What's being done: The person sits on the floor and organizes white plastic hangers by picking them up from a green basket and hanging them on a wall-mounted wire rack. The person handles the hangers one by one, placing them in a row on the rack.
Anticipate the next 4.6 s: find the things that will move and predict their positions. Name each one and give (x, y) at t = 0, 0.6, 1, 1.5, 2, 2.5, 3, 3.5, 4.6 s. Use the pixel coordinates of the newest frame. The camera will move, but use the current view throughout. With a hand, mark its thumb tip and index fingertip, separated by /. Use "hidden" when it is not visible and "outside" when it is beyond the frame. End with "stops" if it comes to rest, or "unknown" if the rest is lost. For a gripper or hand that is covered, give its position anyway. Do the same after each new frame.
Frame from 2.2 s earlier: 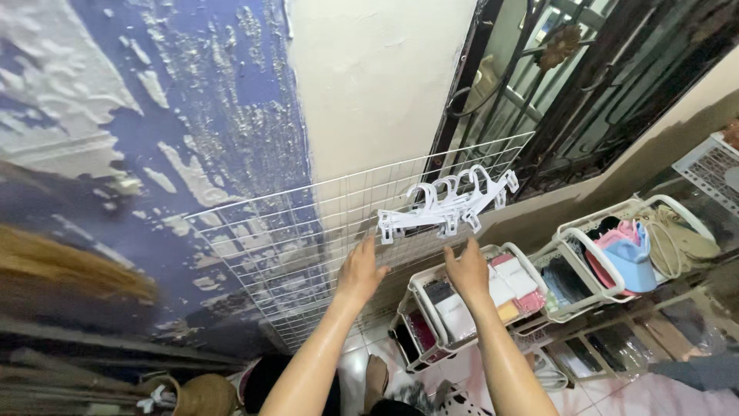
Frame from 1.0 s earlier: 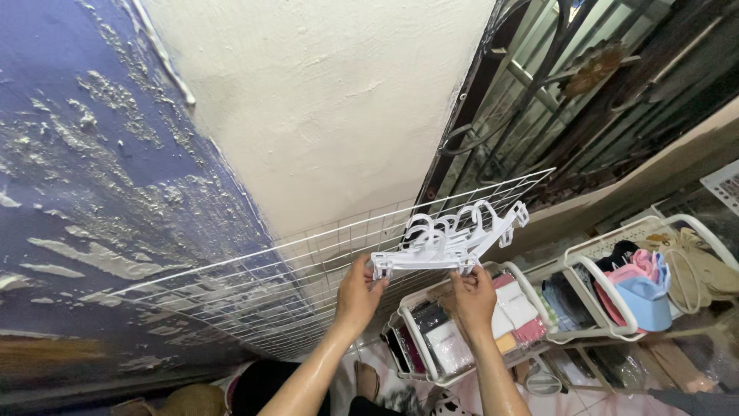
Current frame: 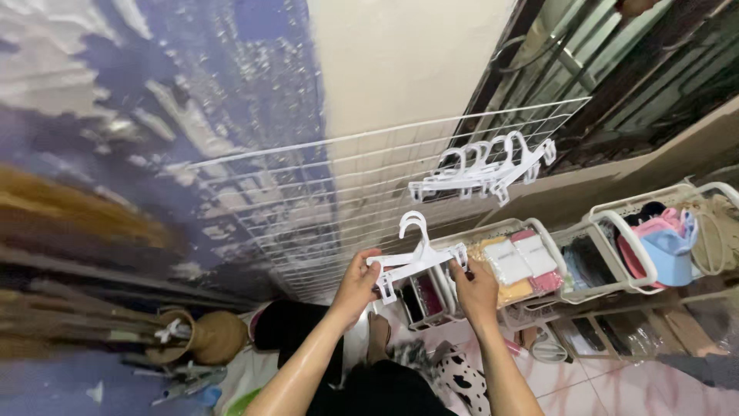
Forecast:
bunch of white plastic clip hangers: (419, 261) (344, 400) outside outside outside outside outside outside outside
left hand: (377, 265)/(380, 256) outside outside outside outside outside outside outside outside
right hand: (453, 263)/(460, 260) (384, 383)/(390, 367) outside/(360, 411) outside outside (274, 404)/(273, 394) outside/(269, 415) outside outside/(278, 414)

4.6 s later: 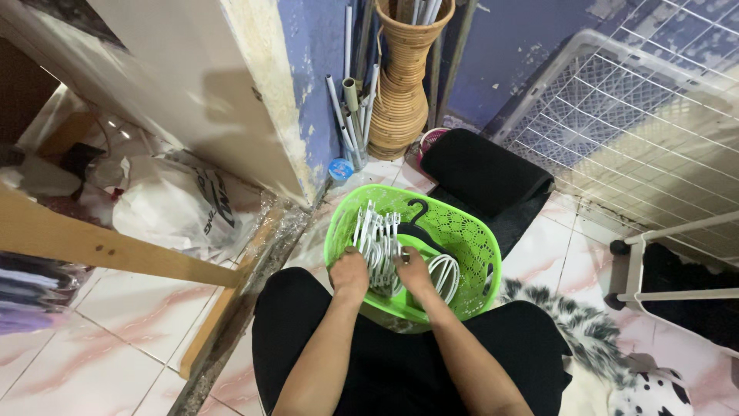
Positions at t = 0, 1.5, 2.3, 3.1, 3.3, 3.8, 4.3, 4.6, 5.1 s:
left hand: (353, 258)/(348, 255) (708, 35)/outside unknown
right hand: (396, 256)/(401, 251) outside unknown

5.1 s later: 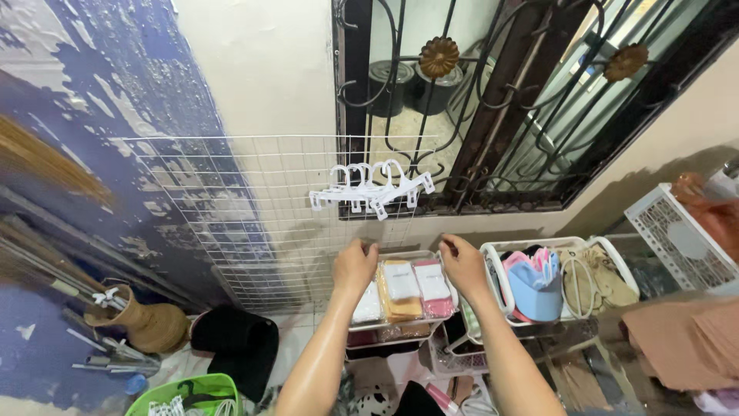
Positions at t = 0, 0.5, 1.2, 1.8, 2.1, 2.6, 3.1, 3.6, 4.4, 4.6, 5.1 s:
bunch of white plastic clip hangers: (401, 190) (404, 181) (406, 179) (405, 187) (403, 185) (403, 175) (402, 178) (405, 182) (418, 188) (413, 201) (326, 277)
left hand: (375, 245)/(365, 249) (389, 205)/(372, 201) (382, 182)/(371, 170) (383, 200)/(371, 196) (380, 201)/(368, 199) (379, 189)/(365, 187) (379, 192)/(361, 188) (378, 202)/(363, 191) (389, 203)/(373, 191) (383, 216)/(366, 204) (285, 312)/(281, 294)
right hand: (442, 245)/(445, 237) (436, 179)/(440, 171) (433, 198)/(435, 192) (435, 198)/(439, 187) (432, 195)/(433, 178) (432, 183)/(427, 168) (433, 165)/(426, 168) (430, 168)/(430, 163) (453, 181)/(446, 180) (437, 200)/(437, 194) (356, 258)/(354, 250)

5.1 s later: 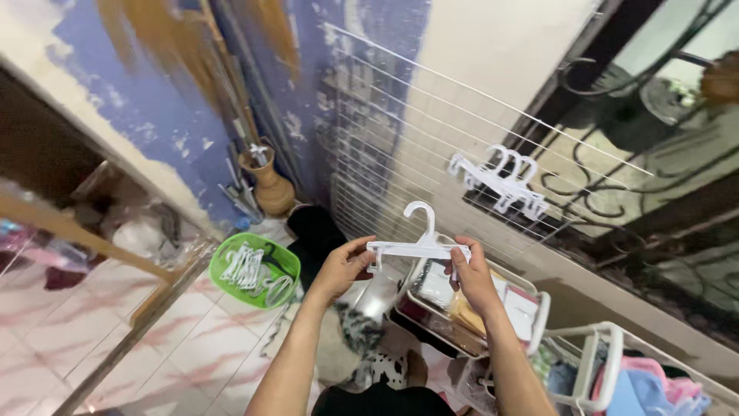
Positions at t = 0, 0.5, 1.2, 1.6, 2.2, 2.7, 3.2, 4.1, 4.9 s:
bunch of white plastic clip hangers: (421, 248) (283, 313) (250, 412) (174, 372) (120, 314) (183, 280) (222, 270) (226, 276) (226, 276)
left hand: (373, 254)/(376, 238) (218, 350)/(212, 324) outside outside (67, 369)/(61, 347) (153, 314)/(148, 301) (207, 294)/(202, 284) (207, 297)/(204, 287) (213, 289)/(208, 284)
right hand: (456, 250)/(456, 241) (323, 315)/(324, 289) (290, 396)/(286, 362) (222, 345)/(215, 317) (152, 282)/(153, 264) (198, 256)/(200, 249) (229, 252)/(230, 246) (231, 257)/(231, 252) (235, 259)/(235, 250)

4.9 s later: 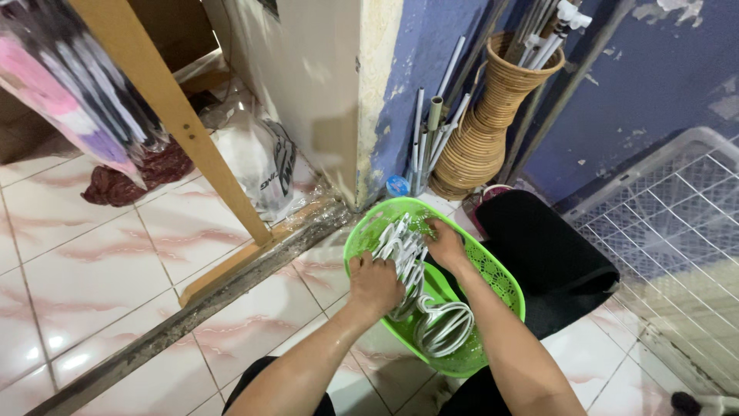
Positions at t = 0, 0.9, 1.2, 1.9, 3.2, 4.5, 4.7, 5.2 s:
left hand: (398, 285)/(386, 271) (399, 217)/(388, 207) (474, 195)/(461, 160) unknown
right hand: (424, 236)/(427, 220) (451, 236)/(455, 214) (519, 206)/(529, 175) unknown

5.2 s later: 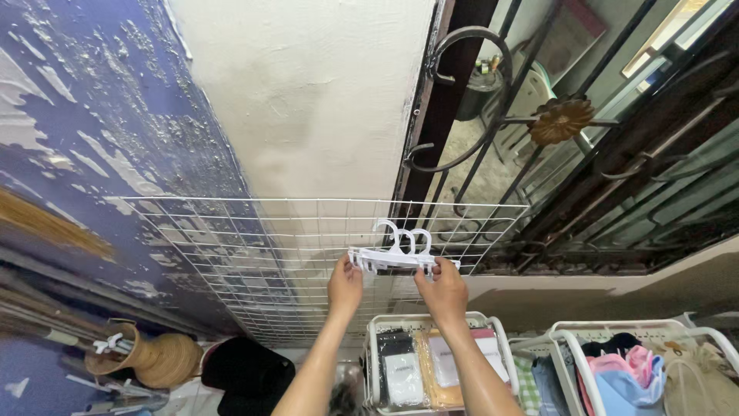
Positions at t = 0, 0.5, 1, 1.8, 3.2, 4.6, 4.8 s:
bunch of white plastic clip hangers: (393, 258) (404, 260) (405, 263) (411, 262) (333, 369) outside outside
left hand: (357, 268)/(350, 255) (369, 275)/(359, 266) (367, 271)/(358, 267) (374, 270)/(365, 255) outside/(259, 401) outside outside
right hand: (419, 270)/(436, 260) (435, 275)/(451, 264) (433, 277)/(447, 264) (444, 280)/(458, 261) (385, 370)/(382, 347) outside outside

